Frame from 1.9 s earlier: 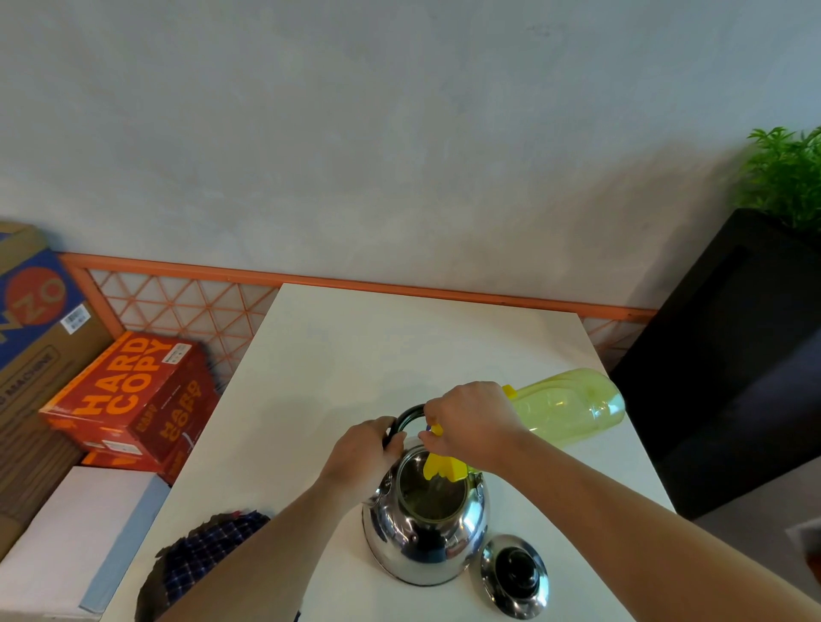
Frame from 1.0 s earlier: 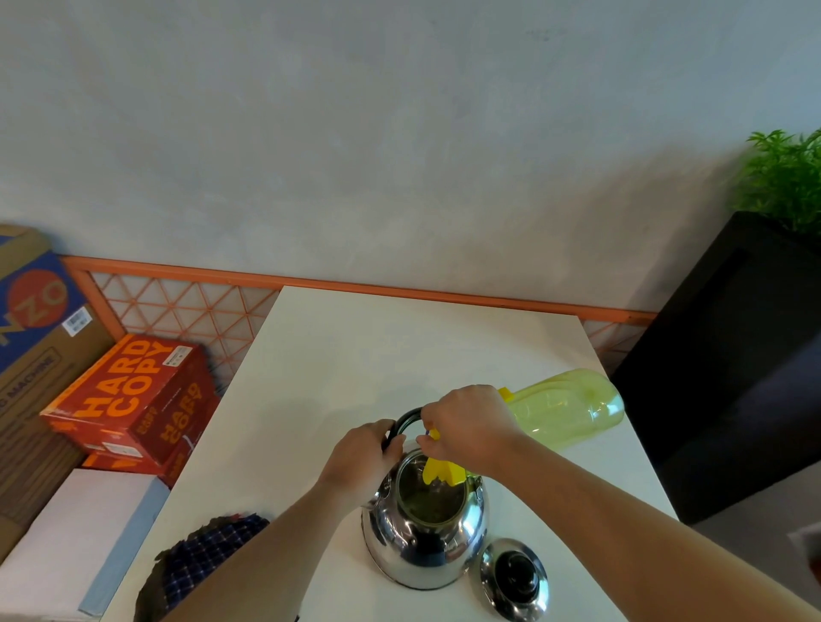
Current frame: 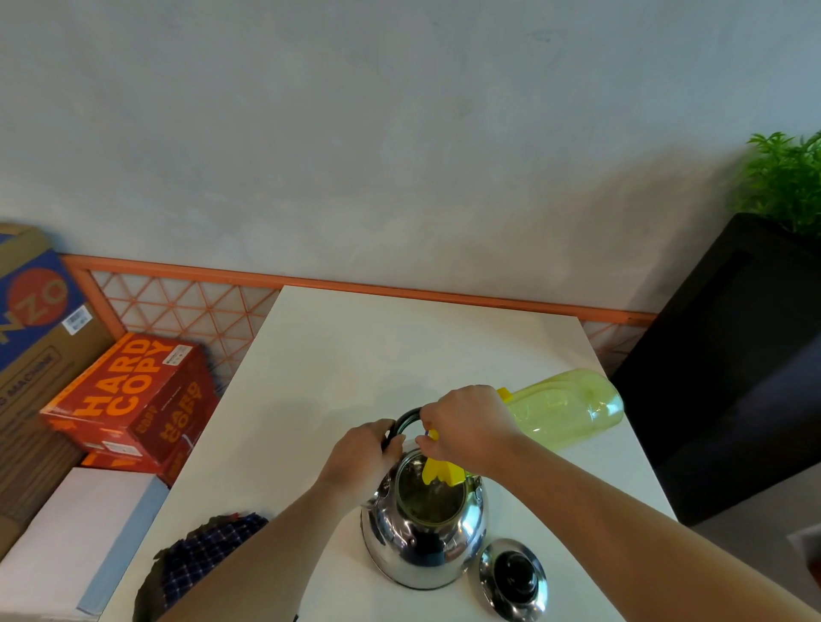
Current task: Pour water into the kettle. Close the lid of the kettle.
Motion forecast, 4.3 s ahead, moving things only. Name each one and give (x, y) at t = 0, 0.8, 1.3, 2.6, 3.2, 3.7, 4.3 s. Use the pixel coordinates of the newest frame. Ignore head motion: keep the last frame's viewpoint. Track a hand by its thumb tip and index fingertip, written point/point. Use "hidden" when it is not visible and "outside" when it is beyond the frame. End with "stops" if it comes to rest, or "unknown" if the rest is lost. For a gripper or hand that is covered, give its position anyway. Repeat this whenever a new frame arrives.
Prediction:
yellow plastic pitcher: (538, 417) (536, 414) (535, 414) (536, 413) (529, 463) (573, 446) (576, 443)
left hand: (401, 430)/(401, 427) (401, 427)/(400, 423) (401, 429)/(401, 425) (401, 429)/(401, 427) (403, 432)/(403, 437) (402, 435)/(401, 449) (402, 435)/(403, 447)
right hand: (415, 429)/(434, 425) (413, 432)/(432, 426) (414, 434)/(431, 427) (415, 433)/(436, 428) (506, 401)/(506, 406) (636, 401)/(620, 398) (619, 430)/(648, 407)

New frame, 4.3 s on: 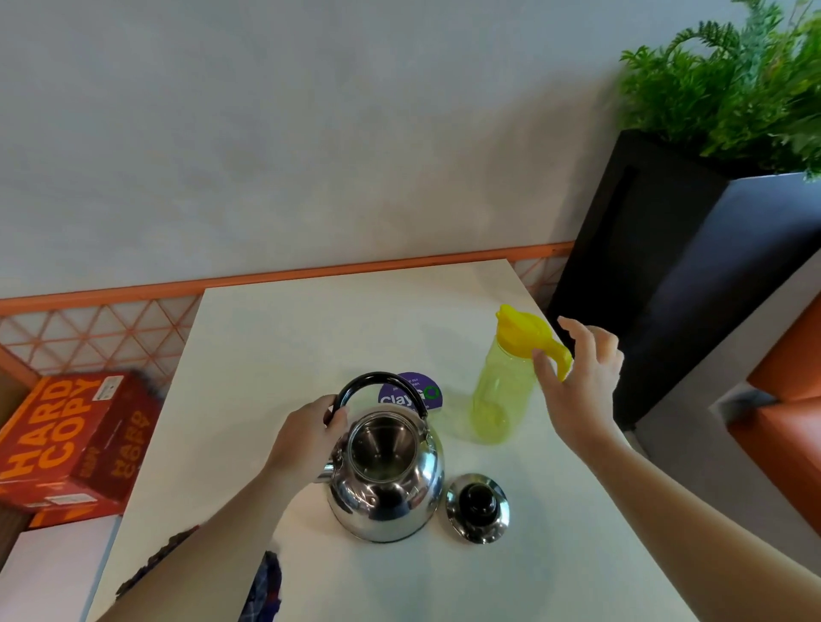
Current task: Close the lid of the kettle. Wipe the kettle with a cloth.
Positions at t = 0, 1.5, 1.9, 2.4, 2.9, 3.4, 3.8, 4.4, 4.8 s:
steel kettle lid with black knob: (477, 507) (379, 442) stops
dark blue plaid cloth: (212, 580) (212, 580) (212, 580) (212, 580) outside (378, 591) (465, 527) (441, 460) (430, 477)
left hand: (346, 406)/(349, 418) (344, 406)/(340, 422) (347, 402)/(343, 416) (282, 406)/(285, 398) (229, 596)/(210, 565) (397, 570)/(388, 535) (442, 525)/(436, 497) (310, 426)/(304, 400) (331, 418)/(336, 388)
right hand: (537, 350)/(558, 323) (379, 449)/(362, 423) (376, 450)/(365, 426) (374, 454)/(365, 418) (399, 470)/(384, 437) (403, 603)/(392, 531) (477, 512)/(482, 494) (420, 428)/(420, 402) (406, 448)/(407, 428)

